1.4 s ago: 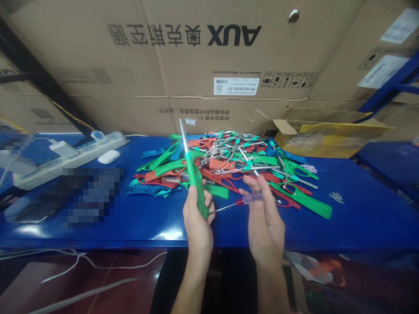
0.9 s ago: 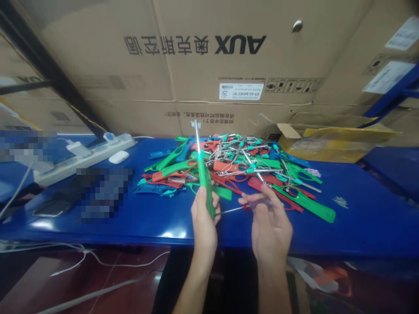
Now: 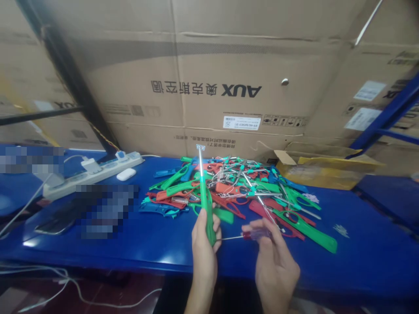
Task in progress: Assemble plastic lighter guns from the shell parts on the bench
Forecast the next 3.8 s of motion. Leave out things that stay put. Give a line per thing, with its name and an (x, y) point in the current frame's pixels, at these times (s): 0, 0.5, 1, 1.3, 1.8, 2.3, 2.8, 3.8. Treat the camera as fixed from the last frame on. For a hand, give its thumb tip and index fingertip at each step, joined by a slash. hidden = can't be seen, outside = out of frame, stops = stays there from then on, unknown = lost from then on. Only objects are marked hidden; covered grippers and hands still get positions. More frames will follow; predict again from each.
assembled green lighter gun: (206, 202) (205, 202) (210, 202) (209, 202) (208, 199) (205, 198) (212, 197) (217, 196)
purple-handled screwdriver: (245, 235) (247, 233) (248, 233) (247, 233) (248, 232) (248, 243) (252, 236) (258, 263)
left hand: (207, 206)/(216, 206) (205, 205)/(217, 208) (212, 206)/(220, 209) (211, 205)/(219, 207) (210, 206)/(218, 205) (206, 204)/(217, 205) (212, 206)/(223, 209) (214, 206)/(225, 219)
right hand: (258, 232)/(258, 219) (255, 233)/(261, 213) (254, 228)/(262, 211) (256, 231)/(259, 217) (263, 229)/(260, 215) (258, 240)/(252, 240) (252, 228)/(251, 225) (239, 251)/(228, 233)

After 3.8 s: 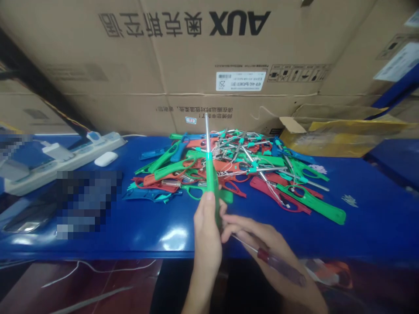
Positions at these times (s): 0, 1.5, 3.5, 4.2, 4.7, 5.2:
assembled green lighter gun: (211, 177) (228, 184) hidden hidden hidden hidden
purple-handled screwdriver: (263, 254) hidden (250, 210) (249, 202) stops
green lighter shell half: (170, 170) (170, 170) (170, 170) (174, 170) (184, 148) (241, 170)
right hand: (240, 240)/(227, 221) (235, 208)/(231, 184) (345, 113)/(341, 109) (262, 152)/(252, 149) (264, 158)/(260, 158) (243, 174)/(243, 183)

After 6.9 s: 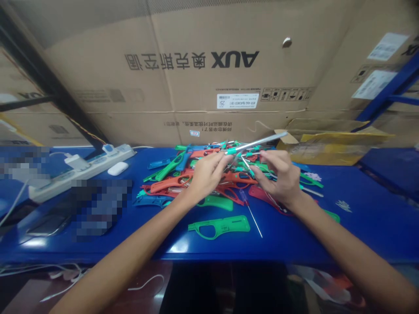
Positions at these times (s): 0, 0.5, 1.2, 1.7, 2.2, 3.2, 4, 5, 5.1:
metal nozzle tube with teal collar and wires: (241, 148) (233, 144) (210, 158) (215, 163) (209, 162) (210, 170) (227, 176) (223, 160) (217, 161)
left hand: (231, 157)/(237, 163) (238, 163)/(239, 172) (234, 160)/(238, 164) (236, 167)/(240, 167) (233, 156)/(236, 155) (233, 154)/(238, 154) (230, 156)/(236, 172) (228, 162)/(226, 161) (222, 167)/(222, 163)
right hand: (251, 169)/(255, 153) (239, 177)/(230, 167) (237, 178)/(234, 180) (236, 179)/(234, 181) (237, 175)/(234, 177) (240, 170)/(237, 164) (253, 160)/(253, 160) (255, 167)/(248, 160) (255, 178)/(251, 169)

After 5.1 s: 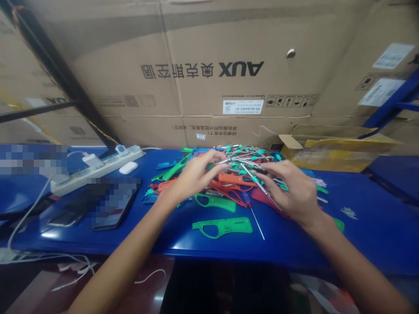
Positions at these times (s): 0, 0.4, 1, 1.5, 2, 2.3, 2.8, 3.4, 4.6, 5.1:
metal nozzle tube with teal collar and wires: (221, 163) (187, 221) (186, 226) (184, 228) (188, 229) stops
left hand: (226, 169)/(226, 166) (194, 222)/(196, 216) (193, 229)/(200, 223) (190, 230)/(198, 223) (194, 230)/(202, 225) (198, 230)/(203, 221) (195, 230)/(201, 226) stops
right hand: (258, 180)/(254, 171) (234, 225)/(230, 223) (232, 233)/(226, 233) (230, 234)/(222, 234) (233, 226)/(226, 227) (234, 226)/(230, 228) (236, 228)/(229, 231) (236, 232)/(226, 233) (228, 242)/(218, 227) (237, 241)/(216, 223)

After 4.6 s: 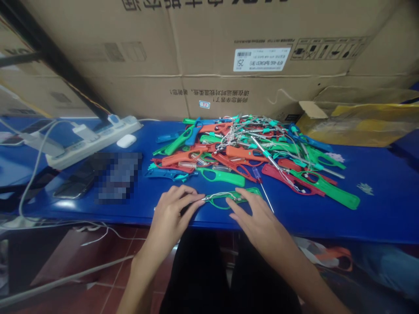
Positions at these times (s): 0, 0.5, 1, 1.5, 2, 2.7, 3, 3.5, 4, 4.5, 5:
metal nozzle tube with teal collar and wires: (194, 201) (195, 199) (200, 191) (204, 185) (201, 184) (199, 184) (198, 185) (198, 185) (199, 185) (202, 189) (198, 190)
left hand: (202, 202)/(207, 198) (202, 201)/(206, 197) (212, 191)/(212, 191) (231, 184)/(232, 180) (221, 185)/(223, 185) (219, 184)/(224, 184) (219, 183)/(222, 184) (220, 185)/(222, 185) (212, 184)/(214, 183) (220, 190)/(219, 191) (216, 190)/(217, 190)
right hand: (235, 214)/(225, 200) (244, 213)/(223, 197) (237, 173)/(234, 177) (252, 182)/(252, 187) (244, 187)/(244, 189) (239, 184)/(240, 189) (241, 183)/(242, 188) (237, 173)/(235, 178) (234, 172)/(233, 175) (234, 175)/(235, 179) (230, 173)/(228, 175)

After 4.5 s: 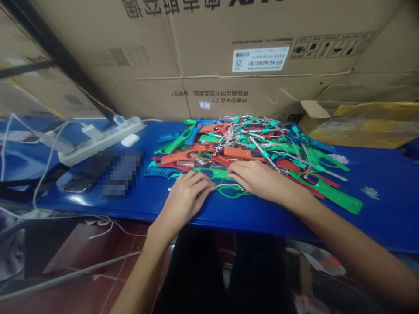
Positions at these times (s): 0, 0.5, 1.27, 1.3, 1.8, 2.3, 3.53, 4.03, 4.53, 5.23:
small metal igniter part: hidden hidden hidden hidden hidden hidden hidden (218, 160) (229, 151) (242, 144)
tiny pale plastic piece: hidden hidden hidden hidden hidden hidden hidden (333, 151) (281, 138) (250, 144)
left hand: (215, 188)/(215, 190) (211, 189)/(212, 189) (211, 188)/(210, 189) (211, 188)/(210, 189) (205, 114)/(206, 107) (241, 137)/(228, 142) (218, 165)/(218, 168) (215, 166)/(215, 170) (225, 155)/(222, 155) (230, 145)/(240, 142)
right hand: (229, 175)/(231, 179) (225, 173)/(224, 174) (223, 174)/(224, 174) (223, 173)/(225, 174) (225, 172)/(228, 172) (225, 173)/(230, 174) (329, 150)/(347, 154) (329, 152)/(330, 156) (278, 139)/(284, 140) (249, 145)/(249, 146)

